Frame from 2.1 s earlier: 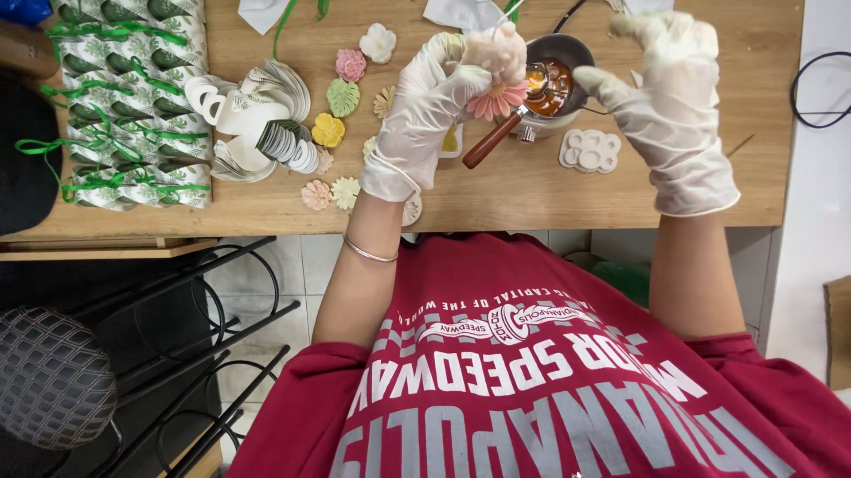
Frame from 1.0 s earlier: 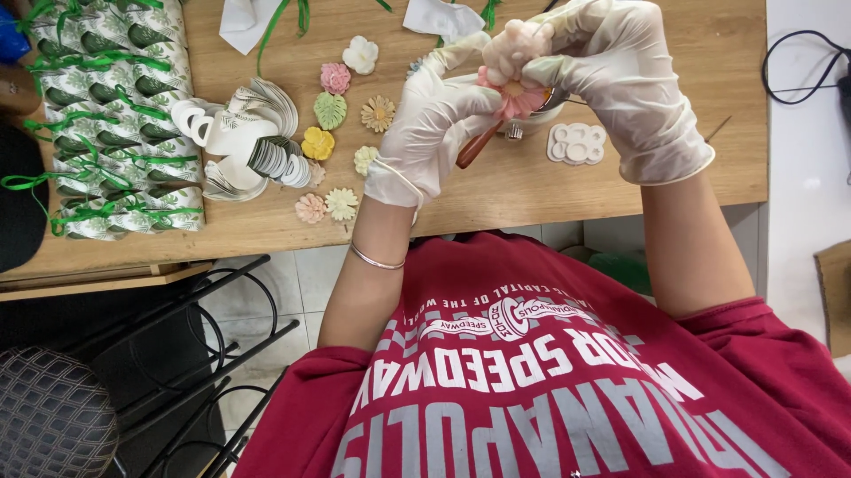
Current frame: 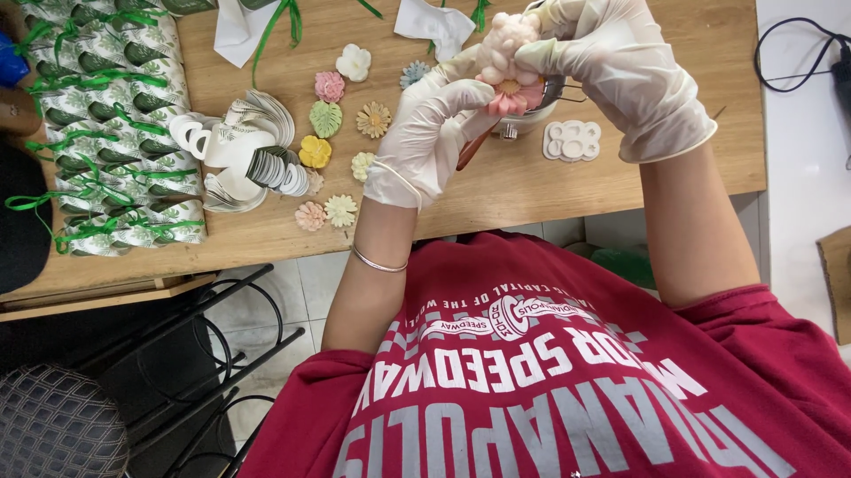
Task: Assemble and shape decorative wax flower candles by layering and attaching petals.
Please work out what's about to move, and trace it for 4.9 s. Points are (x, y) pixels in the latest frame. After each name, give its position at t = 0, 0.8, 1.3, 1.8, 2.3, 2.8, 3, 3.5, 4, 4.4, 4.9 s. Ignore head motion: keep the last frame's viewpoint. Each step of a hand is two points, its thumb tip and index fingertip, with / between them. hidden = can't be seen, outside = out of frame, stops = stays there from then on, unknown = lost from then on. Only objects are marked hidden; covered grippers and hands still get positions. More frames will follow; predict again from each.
pink wax daisy: (512, 93) (520, 91) (520, 98) (441, 142) (405, 158) (408, 162) (406, 164) (407, 160) (497, 143) (499, 148) (444, 132)
pale pink bear-shaped candle: (509, 48) (515, 46) (552, 30) (549, 29) (500, 64) (499, 70) (498, 73) (505, 50) (535, 109) (514, 113) (444, 100)
left hand: (488, 94)/(504, 39) (494, 90)/(513, 54) (505, 111)/(510, 62) (428, 152)/(427, 120) (390, 170)/(390, 143) (396, 174)/(394, 145) (392, 172)/(390, 147) (396, 171)/(390, 140) (494, 85)/(518, 95) (496, 109)/(523, 117) (416, 93)/(443, 96)
right hand: (519, 55)/(520, 45) (533, 51)/(525, 39) (578, 8)/(579, 47) (562, 37)/(557, 42) (501, 69)/(509, 57) (492, 80)/(507, 64) (498, 73)/(510, 63) (507, 57)/(509, 65) (526, 69)/(510, 65) (568, 24)/(563, 24) (531, 86)/(546, 65)

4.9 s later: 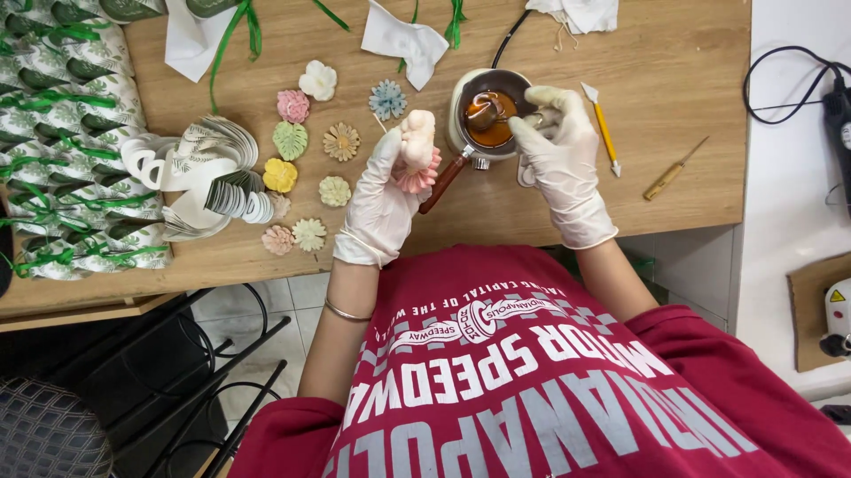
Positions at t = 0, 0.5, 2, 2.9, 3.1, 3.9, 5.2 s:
pink wax daisy: (418, 173) (419, 159) (482, 138) (468, 150) (461, 149) (475, 144) (475, 110)
pale pink bear-shaped candle: (418, 139) (424, 126) (481, 101) (476, 109) (467, 110) (480, 107) (550, 51)
metal spoon with wire handle: (493, 114) (497, 114) (535, 76) (513, 106) (534, 89) (527, 71) (519, 136)
left hand: (386, 135)/(417, 133) (393, 124)/(422, 117) (459, 85)/(497, 119) (448, 98)/(485, 128) (440, 101)/(473, 124) (455, 92)/(493, 129) (476, 110)/(485, 95)
right hand: (510, 122)/(528, 98) (520, 114)/(519, 101) (586, 108)/(587, 92) (541, 105)/(542, 95) (586, 92)/(584, 82) (585, 113)/(583, 101) (551, 89)/(535, 61)

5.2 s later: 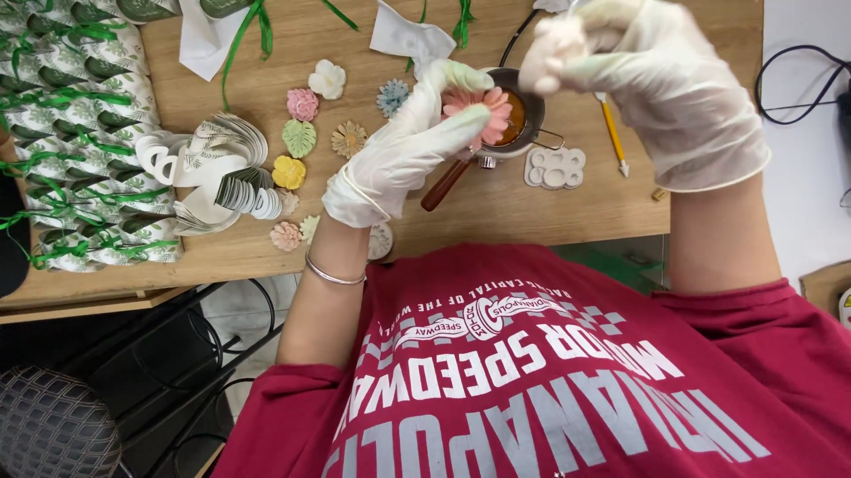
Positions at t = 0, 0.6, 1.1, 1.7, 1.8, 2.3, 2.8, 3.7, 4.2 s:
pink wax daisy: (480, 113) (506, 77) (503, 76) (496, 76) (495, 75) (496, 78) (497, 81) stops
pale pink bear-shaped candle: (552, 53) (536, 23) (519, 26) (508, 37) stops
left hand: (481, 112)/(490, 98) (524, 115)/(496, 29) (535, 102)/(472, 28) (535, 100)/(471, 29) (534, 99)/(469, 31) (533, 101)/(469, 35) (534, 103)/(469, 37) stops
right hand: (553, 90)/(538, 63) (524, 60)/(552, 43) (519, 52)/(539, 43) (505, 58)/(519, 43) (508, 67)/(519, 47) (508, 64)/(533, 49) (509, 68)/(520, 47) (507, 70)/(514, 52) (510, 66)/(514, 29)

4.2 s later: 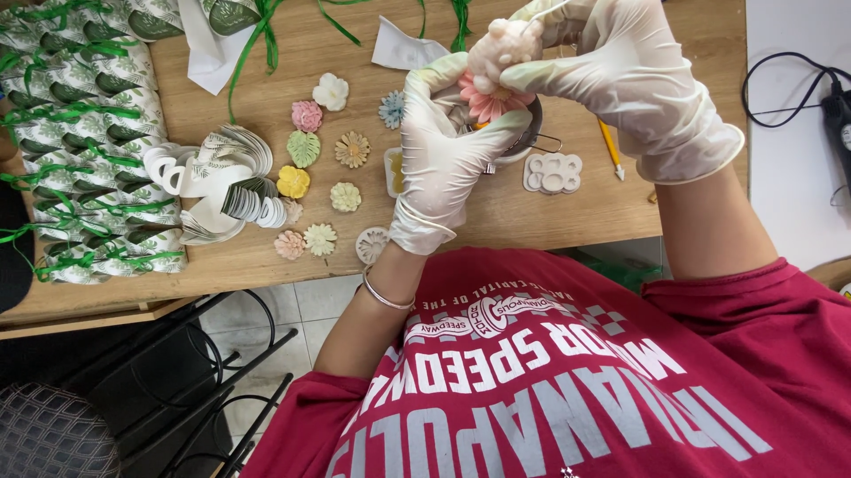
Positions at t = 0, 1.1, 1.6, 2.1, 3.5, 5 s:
pink wax daisy: (491, 97) (493, 101) (493, 103) (498, 102) (472, 130) (447, 158)
pale pink bear-shaped candle: (504, 53) (504, 59) (503, 65) (503, 67) (477, 116) (438, 172)
metal spoon with wire handle: hidden hidden hidden hidden (510, 132) (485, 139)
left hand: (521, 116)/(465, 59) (519, 121)/(463, 66) (520, 123)/(464, 65) (519, 125)/(469, 67) (465, 82)/(481, 108) (445, 189)/(432, 130)
right hand: (503, 76)/(505, 44) (506, 85)/(509, 52) (500, 92)/(499, 49) (511, 70)/(508, 56) (657, 110)/(565, 45) (498, 134)/(503, 117)

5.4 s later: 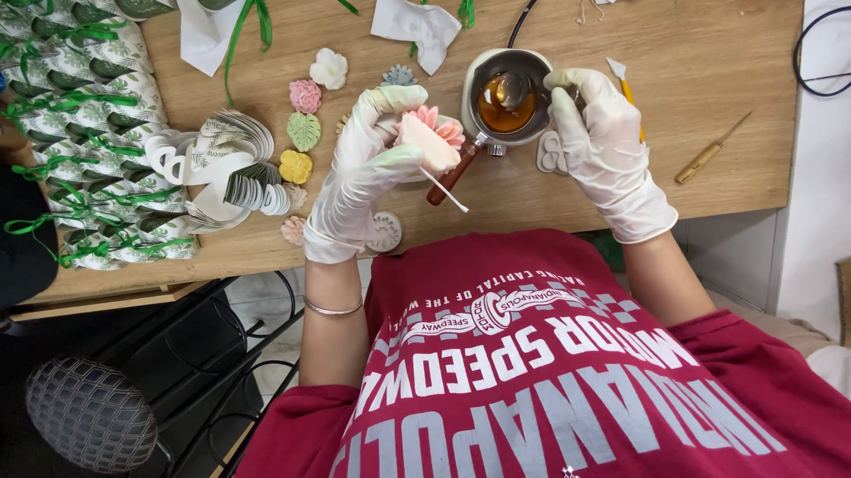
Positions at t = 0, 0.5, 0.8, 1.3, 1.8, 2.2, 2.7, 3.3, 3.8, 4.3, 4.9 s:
pink wax daisy: (440, 129) (446, 120) (440, 129) (469, 125) (467, 125) (466, 123) (466, 123) (438, 119) (408, 115) (403, 110) (426, 100)
pale pink bear-shaped candle: (427, 143) (438, 130) (437, 125) (468, 133) (473, 133) (472, 131) (471, 129) (434, 115) (391, 112) (386, 107) (434, 90)
metal spoon with wire handle: (521, 90) (533, 77) (535, 81) (524, 93) (520, 101) (515, 99) (514, 98) (527, 94) (517, 111) (504, 110) (498, 153)
left hand: (424, 151)/(416, 97) (432, 126)/(423, 83) (430, 116)/(419, 88) (468, 130)/(453, 88) (466, 128)/(458, 80) (457, 126)/(455, 78) (464, 126)/(454, 80) (409, 97)/(417, 70) (356, 79)/(401, 61) (369, 76)/(400, 52) (429, 44)/(434, 89)
right hand: (556, 96)/(553, 81) (620, 100)/(612, 83) (620, 104)/(618, 89) (646, 187)/(651, 127) (601, 193)/(620, 161) (572, 205)/(588, 160) (564, 214)/(582, 164) (592, 94)/(589, 91) (534, 129)/(541, 113) (540, 128)/(550, 108) (599, 87)/(592, 78)

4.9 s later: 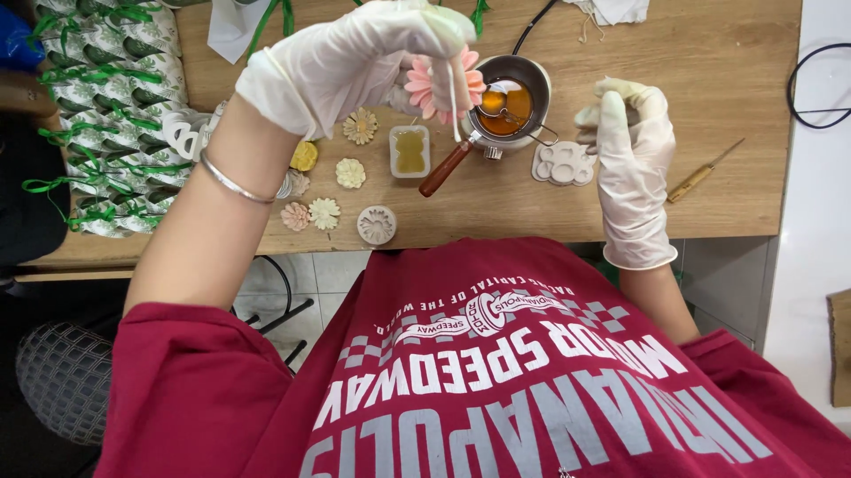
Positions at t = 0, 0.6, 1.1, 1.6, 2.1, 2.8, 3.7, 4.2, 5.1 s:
pink wax daisy: (441, 85) (485, 84) (488, 93) (485, 92) (491, 96) (521, 76) (537, 77) (554, 69) (547, 73)
pale pink bear-shaped candle: (449, 77) (493, 76) (497, 83) (494, 83) (502, 85) (536, 51) (568, 36) (592, 20) (556, 33)
left hand: (447, 33)/(449, 78) (512, 46)/(510, 78) (510, 48)/(512, 71) (504, 49)/(510, 76) (509, 49)/(518, 80) (524, 10)/(544, 53) (534, 27)/(560, 57) (542, 98)/(553, 38) (537, 95)/(538, 36)
right hand: (609, 95)/(604, 88) (587, 82)/(584, 64) (598, 83)/(593, 69) (596, 90)/(590, 78) (565, 105)/(576, 82) (556, 84)/(574, 30) (567, 25)/(567, 12) outside/(623, 45) (560, 34)/(552, 35)

